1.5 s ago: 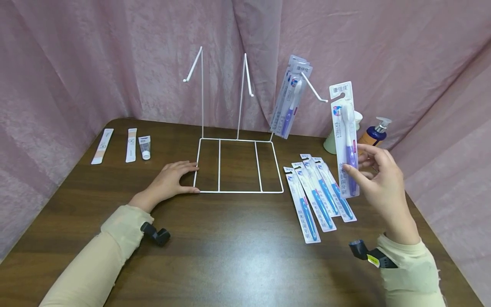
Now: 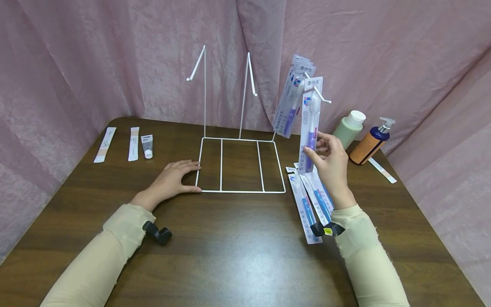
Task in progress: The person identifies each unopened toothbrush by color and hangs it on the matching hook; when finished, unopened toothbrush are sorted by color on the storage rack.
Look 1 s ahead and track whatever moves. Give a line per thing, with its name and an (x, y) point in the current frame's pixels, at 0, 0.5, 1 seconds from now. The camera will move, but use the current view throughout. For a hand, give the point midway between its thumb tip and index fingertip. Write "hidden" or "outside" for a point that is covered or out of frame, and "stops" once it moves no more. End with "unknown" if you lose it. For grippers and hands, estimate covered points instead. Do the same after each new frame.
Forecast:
purple toothbrush in blister pack: (310, 127) (304, 120) (301, 114)
right hand: (308, 141) (301, 134) (298, 127)

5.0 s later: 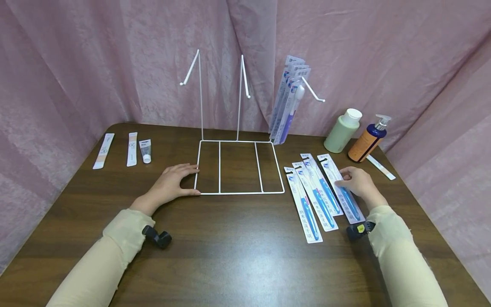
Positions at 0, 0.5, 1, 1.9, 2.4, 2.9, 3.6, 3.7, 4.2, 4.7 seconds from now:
blue toothbrush in blister pack: (341, 188) (346, 176) (355, 155) (309, 142) (268, 140) (252, 134) (242, 123) (242, 119) (239, 108) (238, 101)
right hand: (335, 178) (343, 166) (356, 147) (313, 137) (274, 134) (260, 129) (249, 119) (248, 116) (245, 105) (245, 99)

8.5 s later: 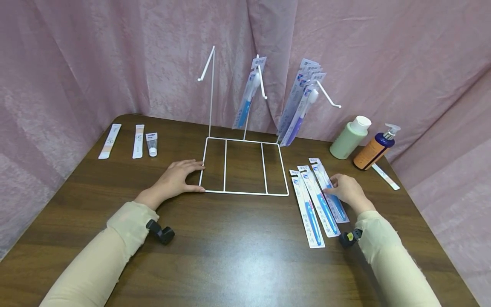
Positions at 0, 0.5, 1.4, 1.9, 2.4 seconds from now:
blue toothbrush in blister pack: (329, 190) (330, 190) (352, 169) (371, 140) (328, 133)
right hand: (325, 185) (325, 185) (345, 161) (363, 139) (322, 136)

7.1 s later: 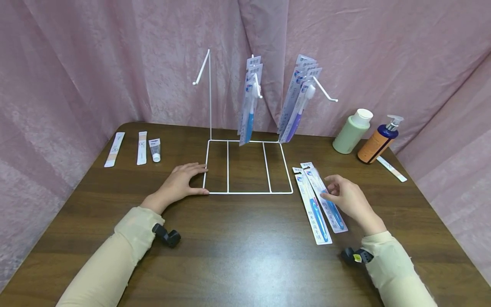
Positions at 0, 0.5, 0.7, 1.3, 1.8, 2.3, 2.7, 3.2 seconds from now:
blue toothbrush in blister pack: (324, 197) (324, 197) (324, 197) (328, 198) (339, 182) (353, 158) (364, 139) (319, 133)
right hand: (321, 187) (321, 195) (321, 196) (324, 195) (337, 181) (354, 162) (362, 150) (323, 146)

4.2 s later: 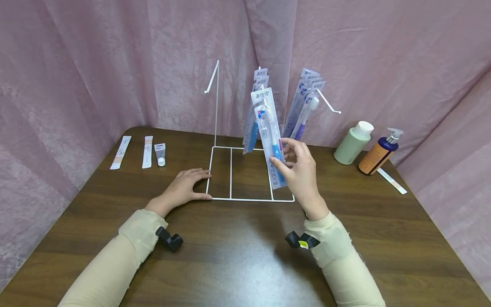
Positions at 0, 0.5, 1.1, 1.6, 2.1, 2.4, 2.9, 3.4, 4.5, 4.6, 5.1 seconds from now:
blue toothbrush in blister pack: (269, 139) (265, 129) (261, 122) (256, 118) stops
blue toothbrush in blister pack: (313, 213) (313, 213) (313, 213) (313, 213) (313, 213) (313, 213) (313, 213) (313, 213) (328, 194) (332, 189) (352, 162)
right hand: (273, 149) (266, 139) (261, 134) (271, 134) (287, 147) (301, 161) (313, 192) (310, 211) (326, 196) (330, 191) (352, 170)

